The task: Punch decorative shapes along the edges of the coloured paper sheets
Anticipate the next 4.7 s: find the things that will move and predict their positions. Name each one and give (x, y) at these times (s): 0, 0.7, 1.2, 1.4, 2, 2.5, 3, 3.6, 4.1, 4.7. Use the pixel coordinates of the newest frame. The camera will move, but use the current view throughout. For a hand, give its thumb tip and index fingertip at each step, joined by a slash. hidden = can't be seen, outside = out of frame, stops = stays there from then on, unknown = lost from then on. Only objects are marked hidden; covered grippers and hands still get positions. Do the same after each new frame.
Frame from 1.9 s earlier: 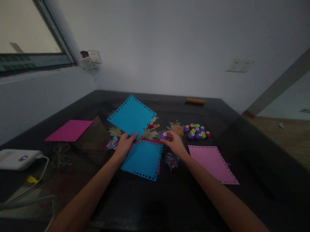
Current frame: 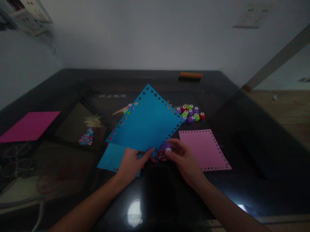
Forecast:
blue punched paper sheet: (146, 121) (150, 124) (149, 124) (149, 124) (150, 125) (150, 125) (151, 125) (149, 126) (148, 128) (146, 127)
right hand: (164, 152)/(166, 143) (160, 155)/(163, 148) (161, 155)/(163, 148) (161, 154)/(163, 148) (160, 154)/(163, 148) (161, 154)/(162, 147) (161, 154)/(163, 147) (161, 154)/(162, 146) stops

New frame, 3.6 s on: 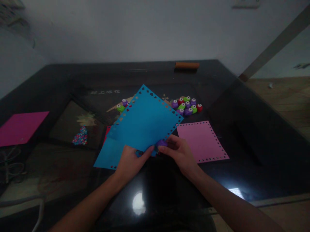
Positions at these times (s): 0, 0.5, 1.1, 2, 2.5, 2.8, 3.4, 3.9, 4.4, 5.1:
blue punched paper sheet: (144, 121) (143, 122) (142, 122) (131, 114) (132, 113) (133, 113) (133, 113) (134, 113) (134, 113) (131, 116)
purple craft punch: (162, 144) (162, 144) (160, 144) (162, 139) (161, 139) (159, 142) (157, 147) (157, 151) (157, 150) (163, 141)
left hand: (152, 146)/(151, 151) (151, 145)/(150, 154) (150, 144)/(149, 148) (143, 136)/(142, 131) (143, 137)/(143, 130) (144, 136)/(143, 130) (144, 136)/(143, 130) (144, 136)/(144, 130) (144, 137)/(144, 129) (145, 137)/(146, 137)
right hand: (158, 148)/(159, 141) (157, 149)/(159, 142) (156, 150)/(157, 141) (164, 136)/(159, 134) (168, 131)/(159, 137) (164, 134)/(156, 138) (160, 143)/(156, 145) (157, 151)/(154, 146) (159, 151)/(155, 144) (166, 136)/(160, 136)

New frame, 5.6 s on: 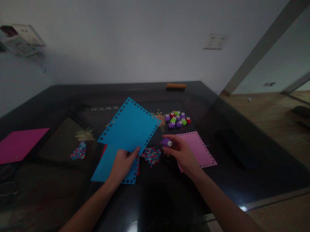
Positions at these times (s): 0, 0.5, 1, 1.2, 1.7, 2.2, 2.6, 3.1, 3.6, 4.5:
blue punched paper sheet: (129, 128) (131, 128) (134, 129) (134, 129) (135, 129) (140, 130) (152, 133) (170, 147) (175, 149) (199, 150)
purple craft punch: (167, 142) (175, 136) (181, 104) (174, 106) (174, 110) stops
right hand: (163, 150)/(163, 137) (173, 140)/(172, 134) (179, 106)/(178, 103) (172, 107)/(173, 104) (172, 111)/(173, 108) (177, 111)/(175, 107) (192, 137)/(188, 137) (183, 151)/(182, 148) (188, 146)/(188, 144) (205, 146)/(204, 138)

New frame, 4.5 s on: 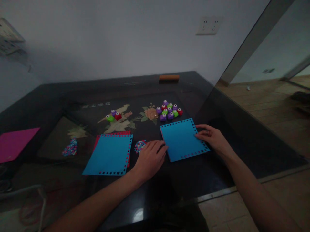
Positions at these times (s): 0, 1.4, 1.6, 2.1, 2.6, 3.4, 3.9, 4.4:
left hand: (163, 152)/(168, 148) (166, 155)/(170, 148) (166, 155)/(170, 148) (166, 154)/(169, 148) (165, 154)/(170, 147) (109, 136)/(114, 132) (101, 140)/(104, 134) (104, 141)/(105, 135)
right hand: (194, 135)/(195, 128) (193, 135)/(193, 128) (195, 135)/(196, 128) (193, 135)/(194, 130) (194, 135)/(194, 130) (195, 132)/(195, 129) (141, 136)/(140, 134) (129, 142)/(133, 133)

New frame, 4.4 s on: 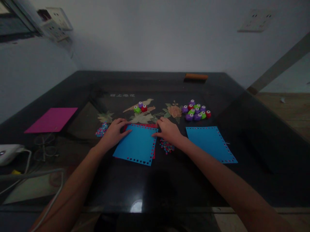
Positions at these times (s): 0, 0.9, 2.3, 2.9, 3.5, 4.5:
blue punched paper sheet: (137, 144) (136, 141) (160, 127) (173, 124) (175, 122) (179, 118)
left hand: (130, 130)/(131, 124) (126, 123)/(125, 119) (148, 141)/(148, 145) (143, 131)/(145, 134) (133, 120)/(134, 119) (145, 109)/(145, 107)
right hand: (153, 136)/(157, 128) (151, 129)/(156, 131) (167, 139)/(171, 142) (175, 136)/(176, 139) (178, 134)/(178, 137) (182, 131)/(180, 133)

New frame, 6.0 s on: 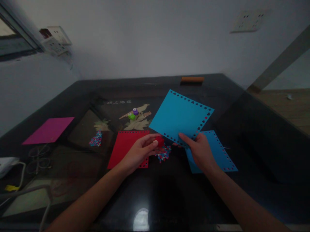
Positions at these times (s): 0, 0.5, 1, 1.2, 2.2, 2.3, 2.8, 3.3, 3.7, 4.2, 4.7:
blue punched paper sheet: (181, 118) (181, 116) (179, 120) (178, 121) stops
left hand: (159, 142)/(161, 136) (160, 144)/(159, 139) (159, 141)/(157, 141) (157, 140)/(155, 140) (157, 139)/(155, 141) (157, 139)/(155, 139) (157, 139)/(157, 138) (157, 139)/(157, 139) (157, 139)/(157, 140) stops
right hand: (178, 133)/(178, 132) (177, 136)/(177, 137) (175, 138)/(174, 139) (174, 138)/(174, 142) (173, 140)/(182, 149) (173, 140)/(183, 149) (173, 139)/(182, 149) (173, 140)/(184, 149) (173, 140)/(180, 149) (172, 139)/(173, 144) (173, 140)/(173, 145)

